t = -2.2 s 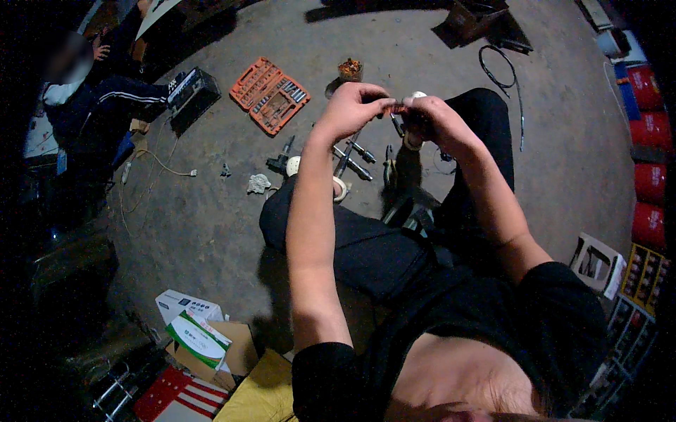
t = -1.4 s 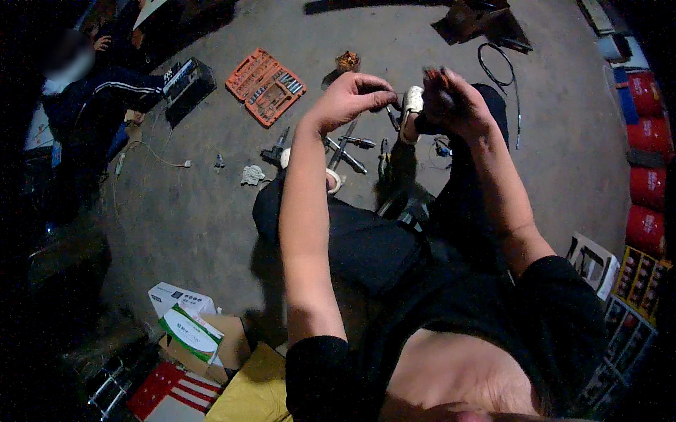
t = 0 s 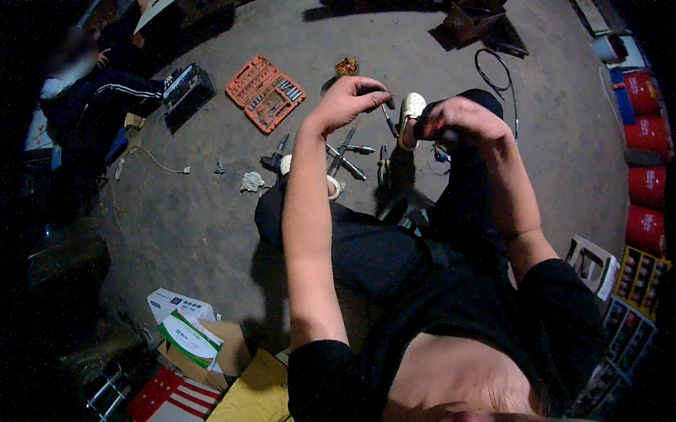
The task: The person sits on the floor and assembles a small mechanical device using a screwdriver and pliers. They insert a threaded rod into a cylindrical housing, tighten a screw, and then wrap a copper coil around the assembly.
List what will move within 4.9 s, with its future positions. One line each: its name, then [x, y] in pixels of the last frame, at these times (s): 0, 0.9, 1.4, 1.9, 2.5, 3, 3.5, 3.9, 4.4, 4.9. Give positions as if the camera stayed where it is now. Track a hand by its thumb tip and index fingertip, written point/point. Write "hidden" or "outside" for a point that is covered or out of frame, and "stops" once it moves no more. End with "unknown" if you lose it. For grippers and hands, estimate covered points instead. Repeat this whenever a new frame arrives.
copper wire bundle: [431, 124] [400, 78] [396, 74] [395, 71] [386, 74] [388, 82] [404, 84] [409, 86] [414, 89] [419, 91]
left hand: [389, 97]/[389, 100] [399, 90]/[395, 70] [389, 81]/[385, 63] [393, 84]/[390, 67] [394, 86]/[389, 70] [394, 95]/[391, 73] [387, 98]/[389, 95] [393, 112]/[394, 108] [394, 118]/[393, 117] [402, 127]/[402, 124]
right hand: [442, 106]/[433, 130] [429, 66]/[411, 95] [416, 81]/[408, 74] [417, 73]/[407, 75] [408, 85]/[412, 78] [407, 81]/[407, 87] [405, 83]/[420, 80] [401, 120]/[406, 107] [407, 116]/[420, 110] [432, 90]/[425, 91]

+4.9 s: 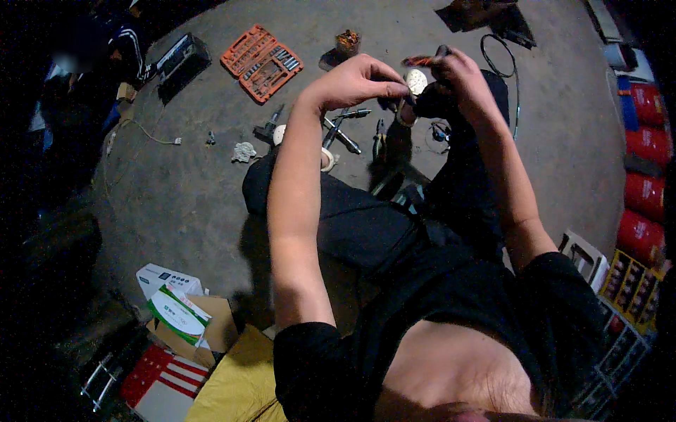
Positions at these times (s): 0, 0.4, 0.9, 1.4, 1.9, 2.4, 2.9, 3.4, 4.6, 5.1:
copper wire bundle: [425, 61] [424, 57] [444, 108] [467, 68] [464, 63] [467, 72] [447, 69] [439, 85] [479, 26] [467, 34]
left hand: [404, 94]/[404, 93] [407, 97]/[405, 92] [407, 99]/[406, 97] [401, 87]/[404, 87] [363, 63]/[361, 30] [370, 175]/[337, 45] [333, 171]/[298, 56] [350, 198]/[303, 89] [451, 50]/[456, 63] [428, 43]/[425, 55]
right hand: [438, 61]/[430, 62] [440, 61]/[431, 66] [444, 98]/[427, 91] [477, 67]/[448, 61] [473, 61]/[454, 61] [483, 71]/[476, 82] [465, 68]/[457, 76] [451, 81]/[446, 87] [493, 22]/[484, 28] [482, 29]/[466, 33]

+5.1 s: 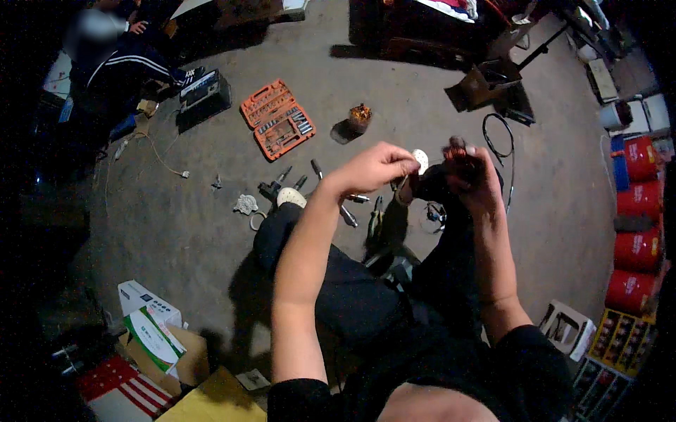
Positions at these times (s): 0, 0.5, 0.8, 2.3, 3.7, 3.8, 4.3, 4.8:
copper wire bundle: [456, 152] [426, 188] [429, 209] [419, 217] [423, 171] [432, 152] [421, 197] [425, 167]
left hand: [418, 168]/[415, 176] [407, 165]/[403, 172] [410, 178]/[407, 182] [409, 183]/[406, 184] [407, 179]/[409, 173] [410, 171]/[414, 166] [406, 171]/[411, 170] [412, 169]/[414, 166]
right hand: [470, 148]/[455, 150] [424, 201]/[427, 195] [432, 190]/[419, 188] [430, 203]/[426, 200] [430, 170]/[445, 169] [436, 158]/[450, 163] [433, 181]/[429, 178] [437, 160]/[424, 167]

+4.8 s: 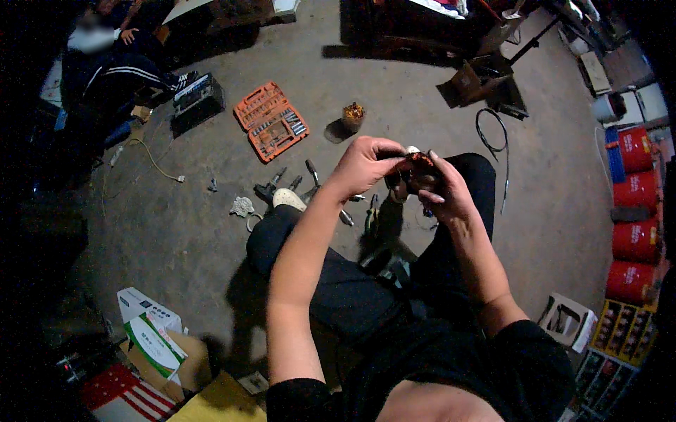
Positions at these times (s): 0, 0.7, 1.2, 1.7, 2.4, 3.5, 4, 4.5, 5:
copper wire bundle: [419, 160] [398, 159] [387, 132] [405, 98] [404, 96] [457, 121] [441, 134] [444, 106] [447, 115]
metal motor rotor with shaft: [357, 197] [357, 197] [357, 197] [357, 197] hidden [397, 120] [387, 135] [386, 151] hidden
left hand: [406, 163]/[408, 160] [390, 157]/[393, 144] [381, 146]/[377, 128] [347, 186]/[345, 181] [360, 197]/[358, 194] [386, 126]/[386, 115] [374, 126]/[386, 127] [372, 129]/[377, 130] [402, 132]/[411, 129]
right hand: [431, 153]/[418, 160] [417, 160]/[395, 177] [389, 128]/[374, 144] [409, 90]/[402, 109] [406, 93]/[398, 108] [439, 115]/[430, 115] [414, 133]/[407, 136] [421, 103]/[412, 108] [427, 108]/[417, 116]

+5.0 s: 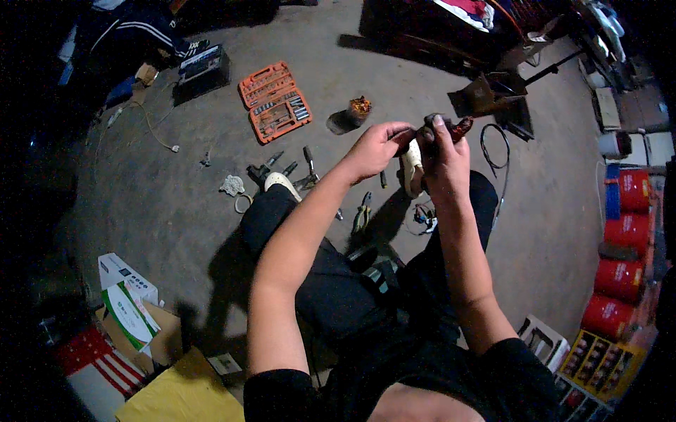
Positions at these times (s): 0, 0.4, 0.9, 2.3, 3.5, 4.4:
copper wire bundle: [461, 130] [459, 126] [451, 130] [414, 131] [418, 155] [422, 148]
left hand: [409, 138]/[418, 136] [410, 130]/[418, 130] [401, 138]/[404, 132] [405, 139]/[403, 147] [402, 159]/[412, 146] [412, 152]/[416, 137]
right hand: [441, 119]/[429, 125] [436, 117]/[430, 120] [429, 122]/[420, 126] [419, 142]/[420, 137] [420, 152]/[414, 155] [430, 158]/[427, 149]

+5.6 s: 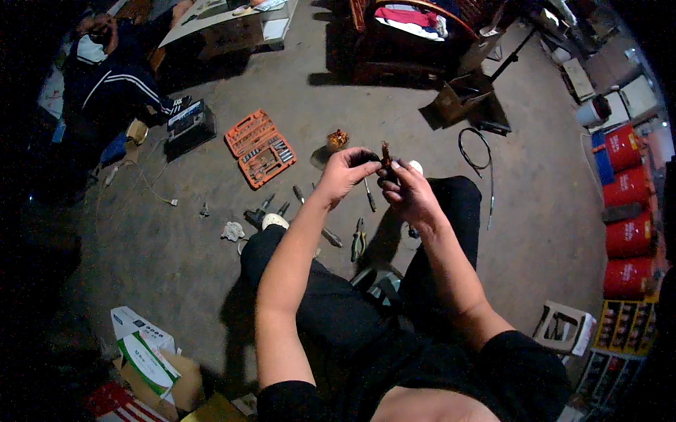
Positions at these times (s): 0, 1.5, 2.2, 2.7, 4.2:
copper wire bundle: [387, 160] [397, 184] [396, 234] [394, 192] [405, 181]
left hand: [377, 164]/[377, 161] [375, 196]/[375, 194] [371, 192]/[371, 191] [375, 207]/[374, 209] [374, 193]/[374, 194]
right hand: [394, 163]/[386, 162] [395, 185]/[398, 181] [397, 211]/[394, 205] [395, 191]/[396, 188] [414, 175]/[403, 179]

